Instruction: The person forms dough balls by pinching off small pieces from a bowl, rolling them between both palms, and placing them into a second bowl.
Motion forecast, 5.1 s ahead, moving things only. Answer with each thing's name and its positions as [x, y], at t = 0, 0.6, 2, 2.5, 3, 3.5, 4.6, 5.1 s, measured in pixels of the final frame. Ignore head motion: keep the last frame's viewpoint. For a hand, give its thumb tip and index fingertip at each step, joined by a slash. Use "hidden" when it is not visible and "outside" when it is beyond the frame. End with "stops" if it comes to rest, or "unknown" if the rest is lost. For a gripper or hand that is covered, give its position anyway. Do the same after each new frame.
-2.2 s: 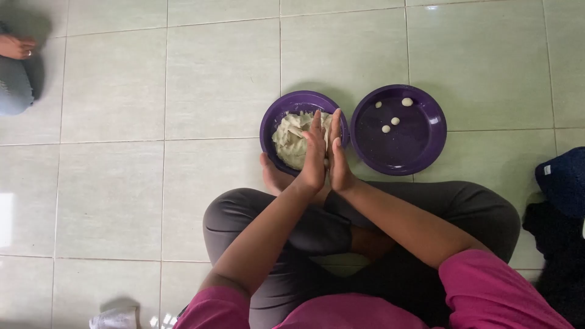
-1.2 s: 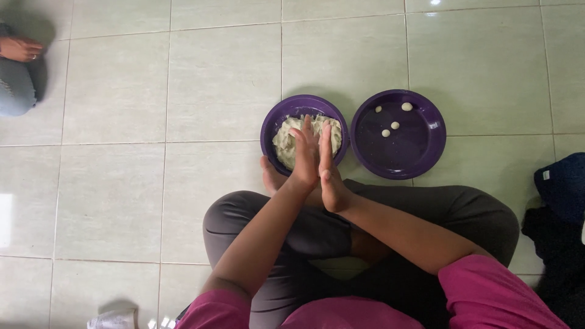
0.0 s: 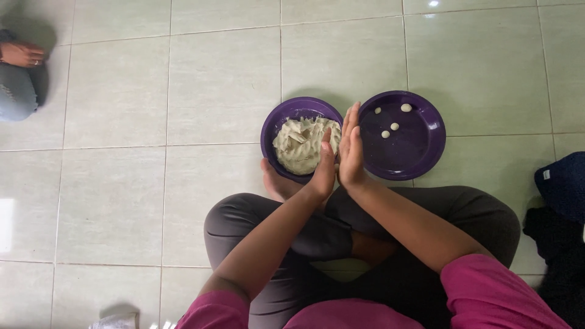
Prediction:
small white dough ball: [337, 160] [338, 164] [380, 173] [408, 166] [437, 159] hidden hidden hidden
left hand: [320, 140]/[325, 125] [316, 141]/[329, 128] [338, 146]/[350, 111] [373, 147]/[381, 113] [411, 139]/[412, 109] unknown
right hand: [357, 127]/[355, 102] [356, 122]/[360, 97] [398, 146]/[391, 105] [419, 141]/[414, 95] [457, 108]/[448, 72] [414, 116]/[409, 84] [404, 115]/[399, 86] [402, 122]/[392, 91]

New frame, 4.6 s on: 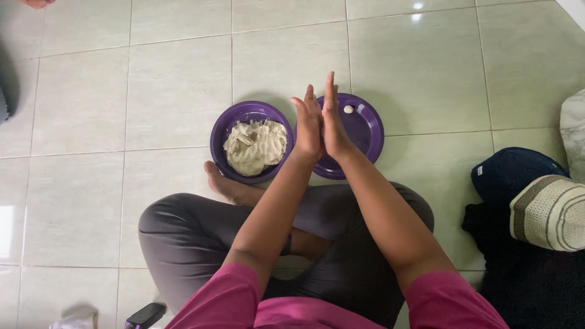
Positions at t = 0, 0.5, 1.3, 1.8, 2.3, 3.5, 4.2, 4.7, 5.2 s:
small white dough ball: hidden hidden [340, 139] [335, 109] [320, 126] [302, 125] stops
left hand: [296, 106]/[314, 86] [294, 110]/[316, 93] [319, 122]/[335, 111] [318, 130]/[322, 124] [313, 117]/[313, 115] [189, 102]/[193, 100] [206, 97]/[213, 93] [217, 103]/[222, 99] [220, 106]/[223, 101]
right hand: [328, 100]/[329, 74] [325, 107]/[322, 80] [358, 89]/[363, 76] [334, 101]/[335, 101] [321, 117]/[322, 120] [248, 125]/[242, 113] [253, 124]/[252, 117] [255, 123]/[254, 122] [253, 126]/[252, 122]

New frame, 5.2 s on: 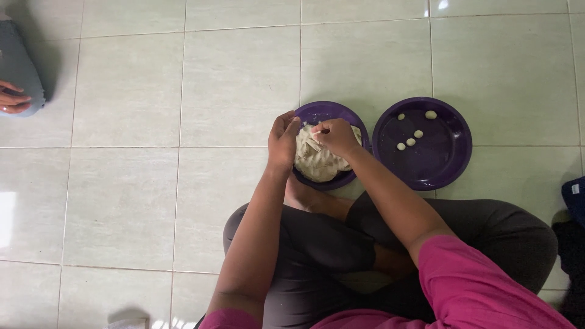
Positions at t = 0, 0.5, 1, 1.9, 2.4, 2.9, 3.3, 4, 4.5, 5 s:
small white dough ball: [316, 136] [315, 131] [330, 140] [313, 157] hidden hidden hidden hidden hidden hidden
left hand: [296, 118]/[293, 111] [292, 115]/[293, 112] [297, 114]/[304, 113] [304, 120]/[324, 118] [309, 124]/[328, 121] [321, 131]/[341, 123] [326, 171]/[321, 119] [303, 129]/[331, 120] [298, 128]/[332, 113] [319, 136]/[340, 125]
right hand: [317, 137]/[314, 133] [316, 130]/[311, 118] [329, 149]/[329, 138] [313, 160]/[314, 152] [315, 150]/[315, 149] [333, 150]/[329, 113] [328, 166]/[322, 116] [324, 184]/[323, 128] [330, 168]/[341, 120] [347, 156]/[360, 110]

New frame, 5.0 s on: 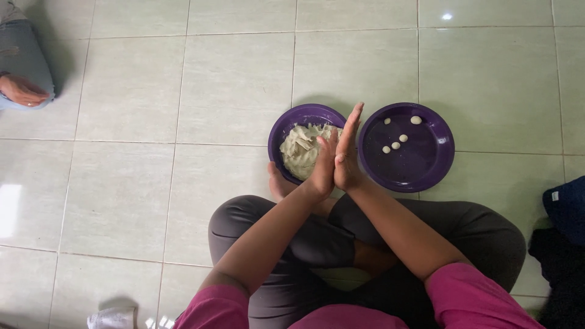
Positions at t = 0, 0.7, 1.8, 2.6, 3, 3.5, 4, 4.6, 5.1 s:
left hand: [314, 135]/[336, 126] [304, 128]/[330, 118] [311, 131]/[343, 124] [312, 134]/[331, 129] [303, 131]/[330, 119] [299, 126]/[326, 117] [326, 156]/[340, 135] [325, 141]/[337, 124] [322, 140]/[337, 123]
right hand: [340, 155]/[354, 110] [327, 168]/[342, 119] [344, 144]/[361, 104] [346, 152]/[354, 109] [337, 151]/[351, 111] [329, 170]/[336, 122] [363, 126]/[358, 98] [361, 127]/[347, 103] [357, 131]/[344, 106]

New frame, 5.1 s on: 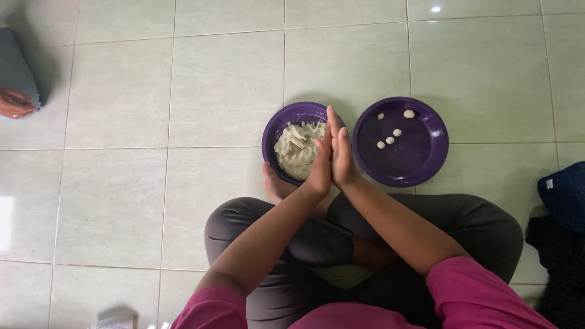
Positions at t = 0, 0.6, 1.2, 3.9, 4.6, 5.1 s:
small white dough ball: hidden hidden [317, 157] [333, 160] [322, 161] [328, 159]
left hand: [313, 137]/[328, 119] [300, 128]/[314, 112] [295, 127]/[314, 114] [309, 135]/[325, 118] [301, 128]/[315, 108] [293, 126]/[310, 106]
right hand: [347, 126]/[334, 102] [331, 141]/[326, 110] [328, 143]/[327, 111] [356, 125]/[355, 95] [339, 140]/[341, 107] [333, 147]/[336, 113]

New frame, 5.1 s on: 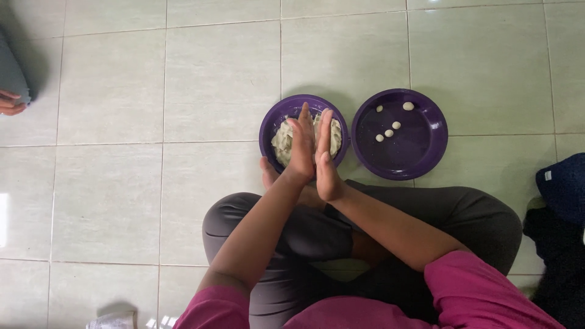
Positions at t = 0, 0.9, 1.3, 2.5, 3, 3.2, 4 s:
left hand: [289, 121]/[306, 101] [311, 130]/[335, 117] [296, 125]/[324, 107] [291, 122]/[319, 105] [282, 116]/[310, 100] [300, 125]/[329, 111] [306, 126]/[333, 114]
right hand: [331, 143]/[333, 108] [357, 119]/[363, 84] [338, 127]/[346, 97] [333, 132]/[343, 100] [311, 161]/[321, 116] [338, 129]/[349, 95] [338, 129]/[347, 95]

